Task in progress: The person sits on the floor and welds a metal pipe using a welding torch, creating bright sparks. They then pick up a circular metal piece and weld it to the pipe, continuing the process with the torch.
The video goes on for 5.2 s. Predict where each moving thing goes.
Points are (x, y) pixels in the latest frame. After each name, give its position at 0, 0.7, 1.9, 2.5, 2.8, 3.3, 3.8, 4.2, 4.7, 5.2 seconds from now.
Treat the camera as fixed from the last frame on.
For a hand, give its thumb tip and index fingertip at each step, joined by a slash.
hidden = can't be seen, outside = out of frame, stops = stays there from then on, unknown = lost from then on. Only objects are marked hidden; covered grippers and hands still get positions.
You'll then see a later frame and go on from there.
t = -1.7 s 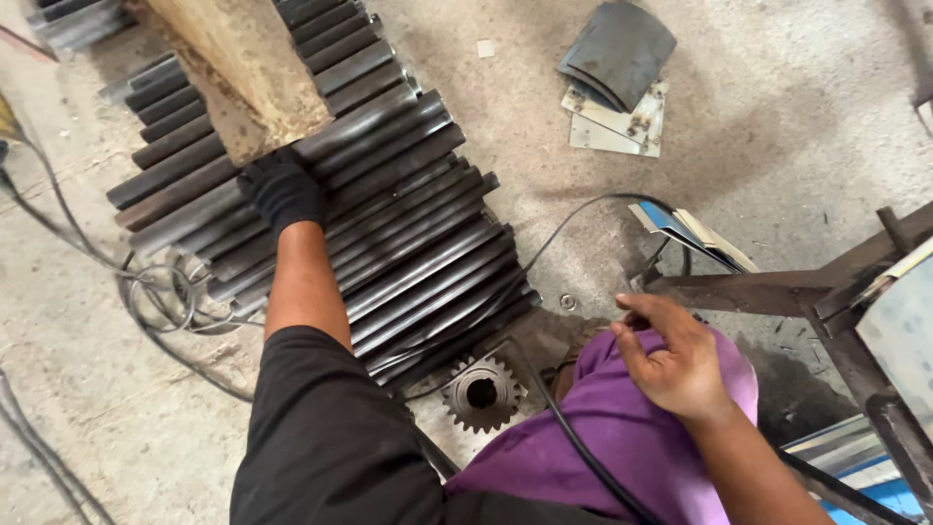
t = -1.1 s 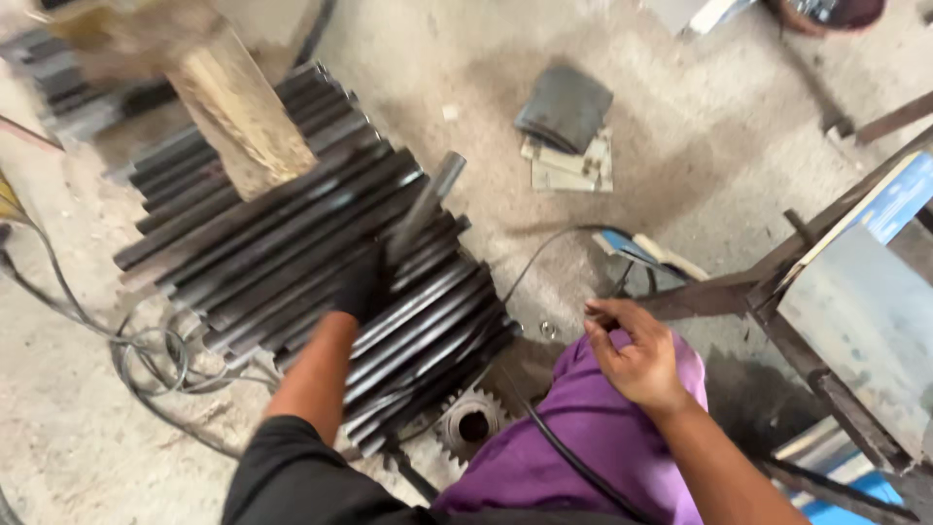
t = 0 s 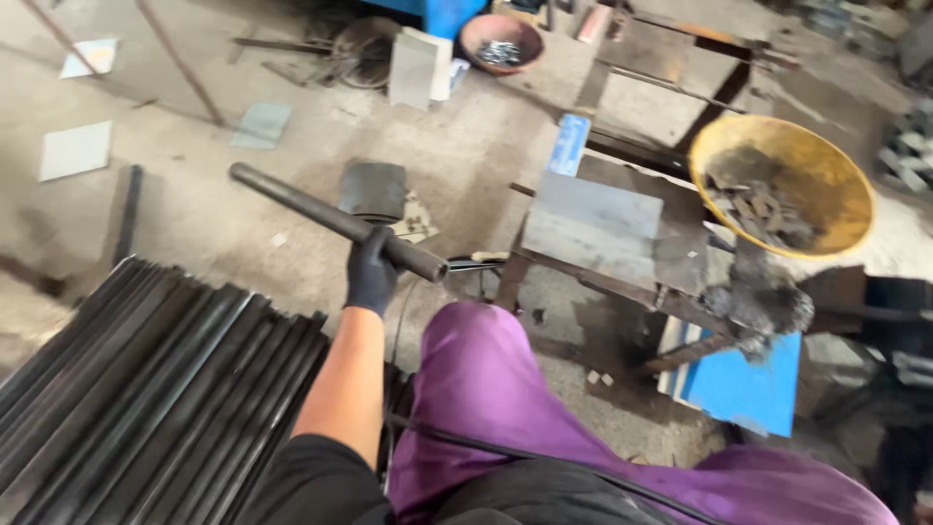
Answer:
dark steel pipe: (338, 222) (402, 156) (446, 145) (427, 127) (438, 100) (451, 100) (453, 104) stops
welding electrode holder with cable: hidden hidden (621, 258) (675, 262) (716, 247) (693, 244) (699, 241) (697, 244) (698, 243) (692, 238)
left hand: (380, 229)/(379, 222) (478, 208)/(470, 188) (524, 196)/(522, 167) (531, 182)/(522, 172) (528, 172)/(519, 143) (539, 174)/(530, 147) stops
right hand: (880, 459)/(860, 460) outside (658, 265)/(617, 262) (660, 265)/(699, 253) (670, 278)/(738, 243) (659, 280)/(717, 243) (663, 277)/(722, 242) (659, 279)/(721, 242) (663, 278)/(722, 242) (652, 278)/(717, 240)

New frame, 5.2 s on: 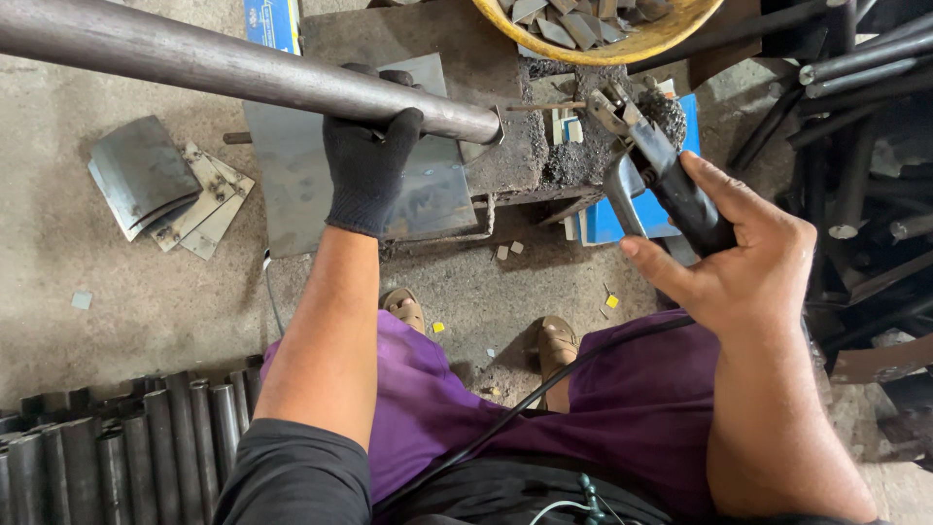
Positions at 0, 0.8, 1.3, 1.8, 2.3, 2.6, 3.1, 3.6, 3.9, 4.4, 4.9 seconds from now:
dark steel pipe: (245, 70) (252, 56) (256, 60) (260, 53) (263, 59) (265, 62) (266, 63) (267, 68) (271, 66) (305, 48) (350, 42)
welding electrode holder with cable: (662, 168) (637, 174) (639, 175) (649, 173) (647, 177) (660, 165) (648, 176) (673, 155) (732, 134) (596, 255) (553, 259)
left hand: (418, 118)/(378, 78) (415, 96)/(389, 64) (423, 102)/(398, 72) (426, 104)/(390, 62) (425, 97)/(407, 79) (426, 104)/(406, 79) (423, 100)/(395, 68) (425, 106)/(396, 74) (429, 108)/(391, 68) (399, 82)/(317, 42) (416, 59)/(334, 17)
right hand: (628, 239)/(693, 157) (606, 250)/(671, 162) (605, 252)/(671, 166) (614, 254)/(685, 161) (614, 254)/(681, 167) (621, 251)/(688, 165) (621, 257)/(684, 169) (642, 239)/(719, 150) (726, 194)/(752, 123) (625, 294)/(626, 259) (580, 295)/(574, 263)

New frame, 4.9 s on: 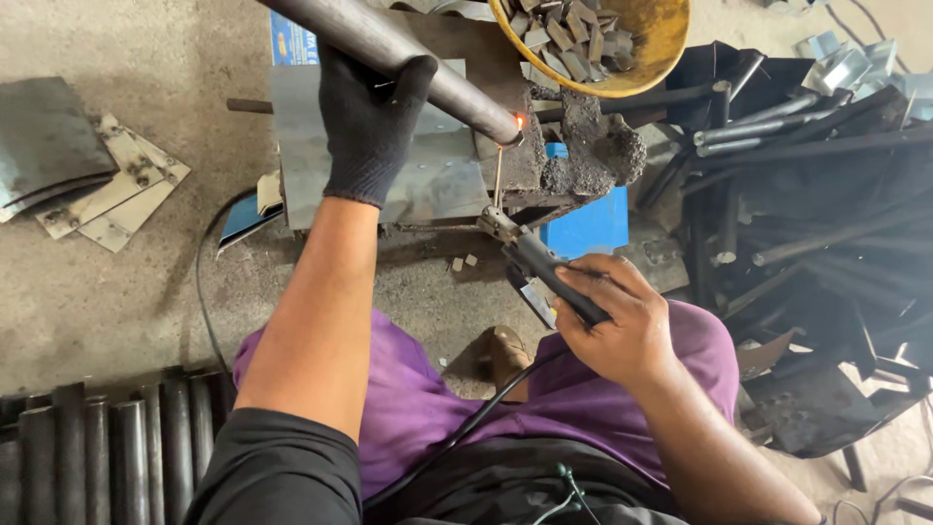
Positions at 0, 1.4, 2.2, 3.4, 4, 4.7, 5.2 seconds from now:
dark steel pipe: (364, 35) (381, 31) (386, 42) (375, 62) (517, 49) (279, 3) (293, 18)
welding electrode holder with cable: (542, 265) (545, 247) (544, 248) (732, 189) (589, 212) (549, 206) (551, 209)
grey steel plate: (391, 149) (391, 149) (391, 149) (332, 147) (320, 51) (506, 53) (496, 63)
left hand: (428, 67)/(349, 7) (437, 57)/(373, 4) (426, 59)/(373, 19) (333, 0)/outside (527, 73)/(515, 17) (382, 26)/outside (375, 30)/outside
right hand: (563, 299)/(563, 270) (563, 276)/(566, 245) (566, 281)/(568, 253) (734, 231)/(715, 200) (584, 237)/(600, 193) (525, 262)/(567, 195) (522, 261)/(569, 196)

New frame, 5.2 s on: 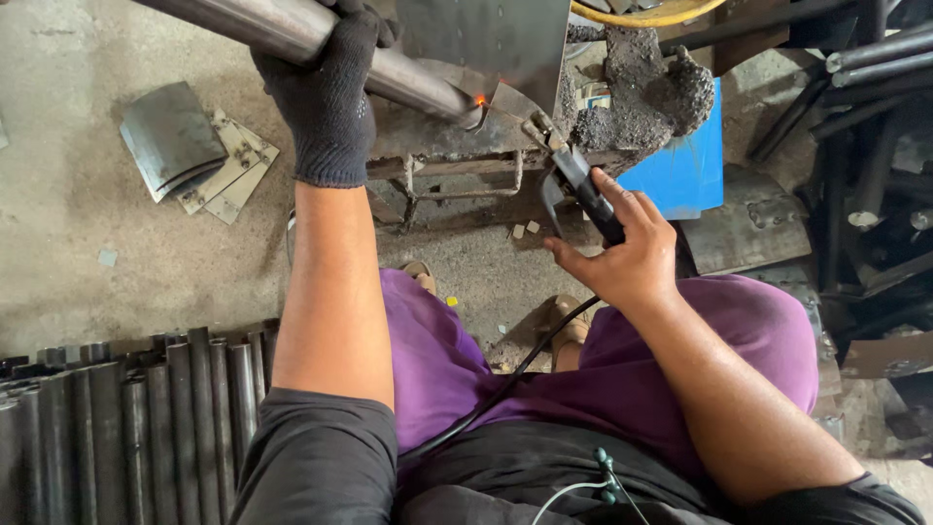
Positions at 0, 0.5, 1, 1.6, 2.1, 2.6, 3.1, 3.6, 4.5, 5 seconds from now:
dark steel pipe: (292, 29) (293, 22) (285, 33) (291, 40) (292, 40) (292, 30) (221, 27) (278, 57) (492, 221) (485, 246)
welding electrode holder with cable: (582, 185) (564, 204) (566, 191) (567, 192) (567, 193) (572, 192) (875, 216) (729, 351) hidden hidden
grey steel plate: (484, 36) (480, 36) (470, 37) (466, 43) (468, 43) (479, 40) (503, 33) (587, 39) (487, 243) (473, 223)
left hand: (366, 25)/outside (363, 12)/outside (338, 9)/outside (342, 1)/(324, 14) (339, 4)/(320, 10) outside/(325, 4) (378, 69)/(334, 13) (363, 34)/(320, 10) (498, 232)/(518, 226) (491, 275)/(495, 279)
right hand: (552, 243)/(601, 168) (550, 246)/(580, 182) (544, 245)/(588, 176) (544, 250)/(587, 180) (541, 252)/(585, 181) (546, 251)/(591, 181) (932, 227)/(870, 212) (728, 342)/(690, 345) (595, 194)/(602, 181) (580, 208)/(585, 191)

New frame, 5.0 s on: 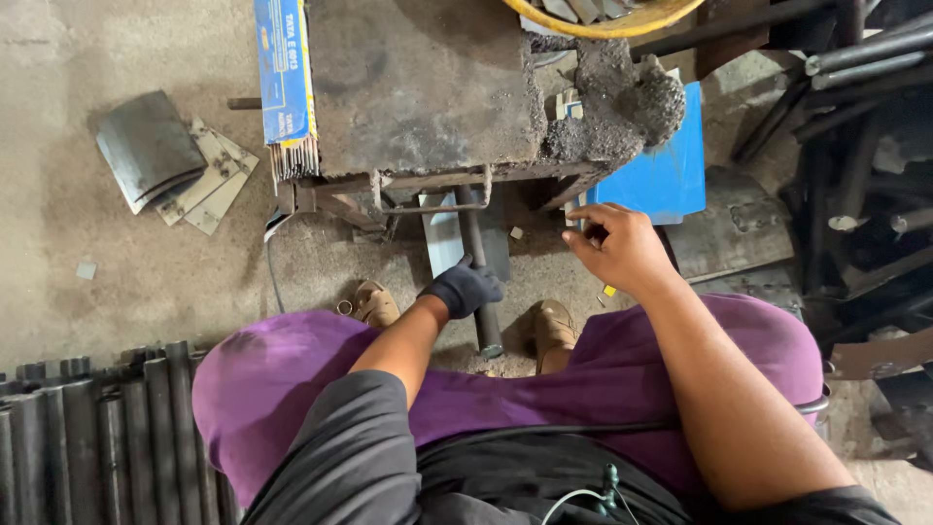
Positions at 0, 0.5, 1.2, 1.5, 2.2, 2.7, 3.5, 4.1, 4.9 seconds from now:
dark steel pipe: (477, 262) (478, 264) (474, 257) (483, 256) (482, 254) (484, 249) (486, 239) (488, 235) (482, 242)
grey steel plate: (464, 238) (472, 230) (477, 248) (485, 243) (479, 233) (475, 230) (478, 231) (476, 235) (478, 238)
left hand: (484, 293)/(488, 296) (475, 293)/(482, 276) (507, 324)/(474, 323) (515, 325)/(484, 324) (514, 325)/(492, 326) (514, 306)/(497, 306) (509, 288)/(501, 292) (517, 275)/(468, 215) (520, 334)/(546, 299)
right hand: (567, 239)/(572, 219) (562, 231)/(565, 206) (597, 240)/(598, 226) (592, 238)/(594, 224) (594, 225)/(598, 212) (587, 222)/(591, 206) (591, 220)/(596, 204) (596, 224)/(599, 208) (592, 228)/(596, 213)

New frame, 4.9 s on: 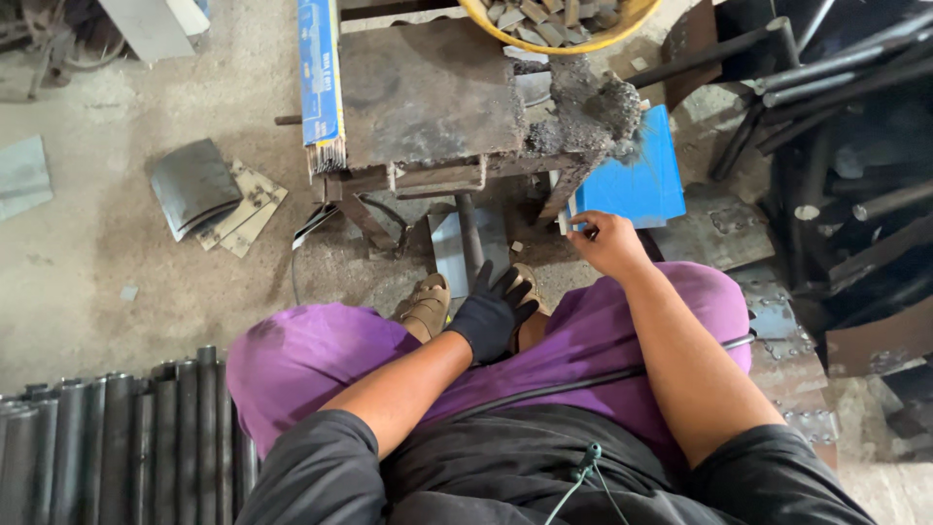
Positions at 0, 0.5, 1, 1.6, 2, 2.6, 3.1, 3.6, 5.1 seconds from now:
dark steel pipe: (474, 255) (473, 251) (473, 252) (468, 248) (468, 248) (472, 244) (476, 241) (483, 240) (423, 75)
grey steel plate: (468, 249) (465, 250) (463, 248) (451, 241) (451, 241) (444, 233) (464, 229) (466, 236) (555, 294)
left hand: (511, 337)/(534, 304) (511, 335)/(533, 308) (513, 332)/(542, 311) (430, 249)/(384, 190) (447, 311)/(484, 259) (492, 292)/(502, 271) (481, 293)/(500, 274) (482, 290)/(500, 269) (468, 29)/outside
right hand: (570, 235)/(573, 223) (568, 235)/(572, 221) (568, 233)/(572, 219) (569, 231)/(573, 217) (571, 232)/(573, 219) (567, 235)/(569, 221) (576, 232)/(579, 218) (584, 213)/(586, 198) (674, 199)/(672, 194)

